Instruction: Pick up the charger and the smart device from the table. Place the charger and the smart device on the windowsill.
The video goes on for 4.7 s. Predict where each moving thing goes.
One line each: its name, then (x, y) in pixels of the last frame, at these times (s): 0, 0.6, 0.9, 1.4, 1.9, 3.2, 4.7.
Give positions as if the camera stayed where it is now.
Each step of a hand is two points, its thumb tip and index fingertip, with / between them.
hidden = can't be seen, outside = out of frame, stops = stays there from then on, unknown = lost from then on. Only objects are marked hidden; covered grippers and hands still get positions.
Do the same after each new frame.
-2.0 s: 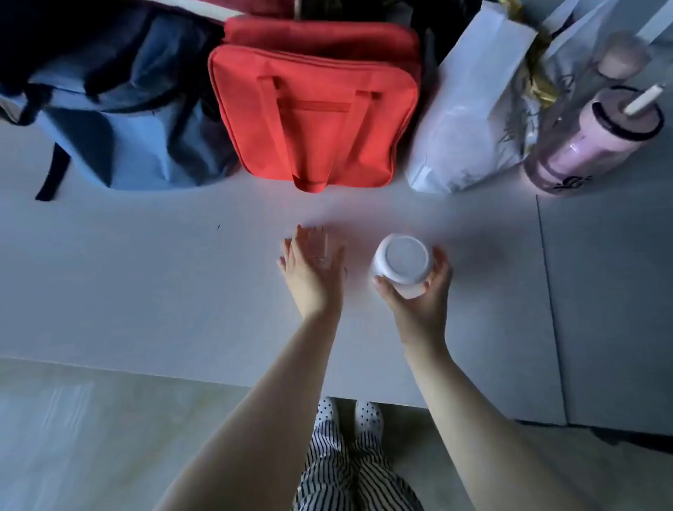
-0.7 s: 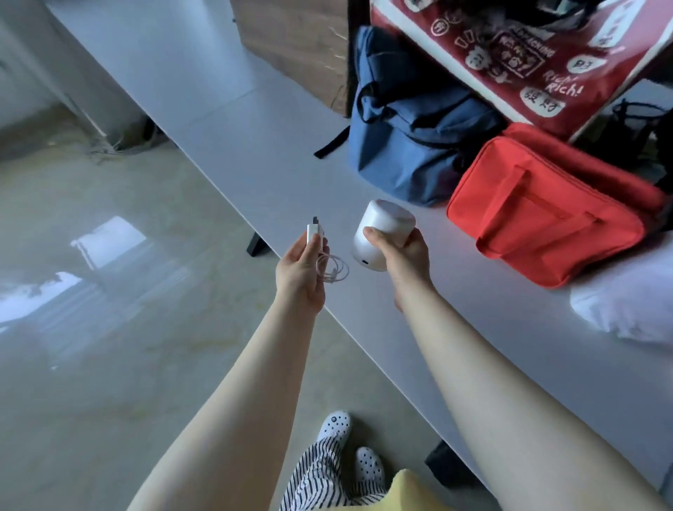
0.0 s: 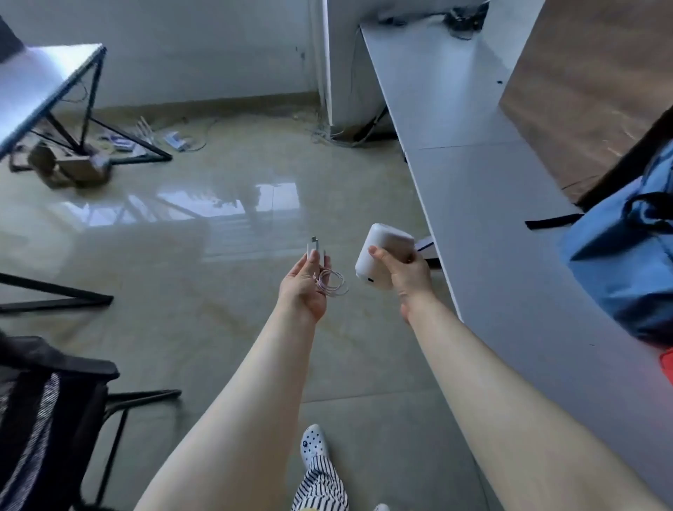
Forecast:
white charger with cable: (318, 258) (264, 206) (257, 168) (247, 122) (227, 88) (211, 25) outside
white cylindrical smart device: (384, 255) (310, 201) (302, 169) (287, 119) (256, 78) (236, 18) outside
left hand: (318, 253)/(317, 249) (264, 202)/(263, 199) (257, 165)/(254, 165) (247, 118)/(244, 117) (223, 79)/(225, 89) (209, 17)/(211, 25) outside
right hand: (370, 248)/(385, 245) (296, 191)/(311, 194) (289, 160)/(303, 165) (275, 110)/(286, 116) (247, 71)/(255, 76) (226, 6)/(237, 19) outside

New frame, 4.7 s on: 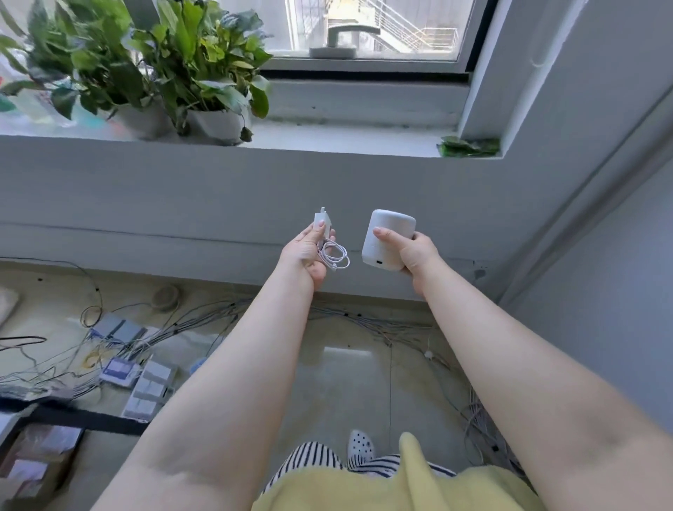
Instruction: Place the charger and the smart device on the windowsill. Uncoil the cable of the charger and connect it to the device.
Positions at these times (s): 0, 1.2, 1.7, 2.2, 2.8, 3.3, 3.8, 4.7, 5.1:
white charger with cable: (325, 231) (318, 118) (322, 110) (315, 108) (307, 101) (312, 104) (300, 98) (289, 91) (276, 86)
white cylindrical smart device: (388, 239) (368, 115) stops
left hand: (325, 224)/(324, 222) (320, 112)/(319, 117) (323, 108)/(323, 105) (315, 105)/(319, 102) (306, 100)/(315, 96) (312, 100)/(318, 103) (296, 93)/(305, 95) (289, 97)/(291, 95) (277, 97)/(280, 111)
right hand: (374, 229)/(387, 233) (354, 116)/(374, 112) (355, 126)/(376, 109) (360, 114)/(360, 107) (323, 115)/(322, 116) (323, 117)/(325, 115) (334, 114)/(328, 110) (349, 86)/(345, 83) (378, 48)/(373, 47)

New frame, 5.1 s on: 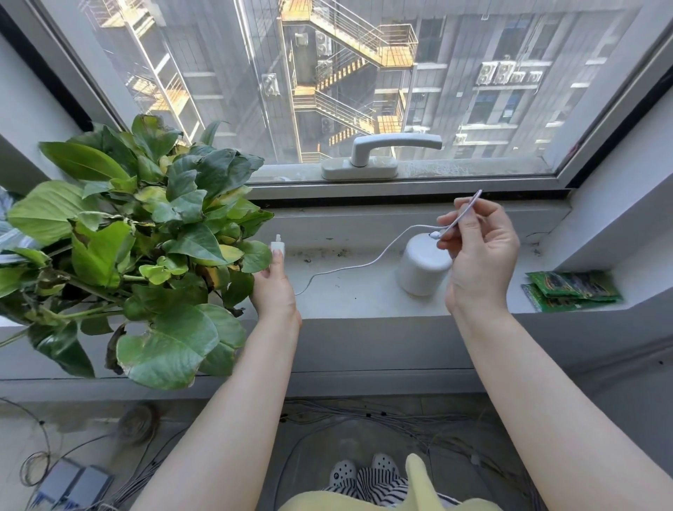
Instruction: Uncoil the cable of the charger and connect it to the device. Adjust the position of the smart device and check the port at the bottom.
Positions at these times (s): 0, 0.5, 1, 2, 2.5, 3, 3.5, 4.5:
white charger with cable: (278, 253) (323, 233) (325, 258) (319, 254) (335, 259) (341, 260) (345, 260) (353, 252)
left hand: (277, 251)/(280, 257) (327, 237)/(319, 226) (334, 255)/(316, 250) (325, 253)/(312, 249) (347, 261)/(334, 269) (344, 264)/(334, 269) (348, 263)/(333, 274) (428, 282)/(418, 240)
right hand: (465, 204)/(458, 203) (384, 245)/(377, 247) (370, 274)/(363, 272) (364, 270)/(363, 262) (372, 278)/(371, 272) (374, 274)/(372, 270) (432, 281)/(428, 271) (432, 274)/(435, 242)

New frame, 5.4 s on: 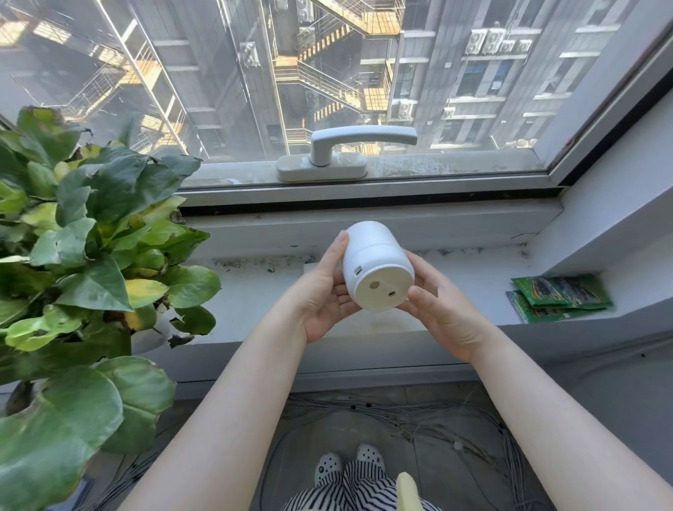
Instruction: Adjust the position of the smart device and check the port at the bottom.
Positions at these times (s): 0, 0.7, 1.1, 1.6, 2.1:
white cylindrical smart device: (376, 266) (382, 289) (371, 269) (372, 275) (372, 277)
left hand: (349, 235)/(376, 274) (386, 272)/(372, 251) (356, 254)/(363, 263) (366, 257)/(358, 276) (367, 256)/(358, 278)
right hand: (400, 292)/(381, 251) (387, 273)/(369, 269) (391, 255)/(379, 247) (392, 263)/(373, 267) (389, 264)/(373, 272)

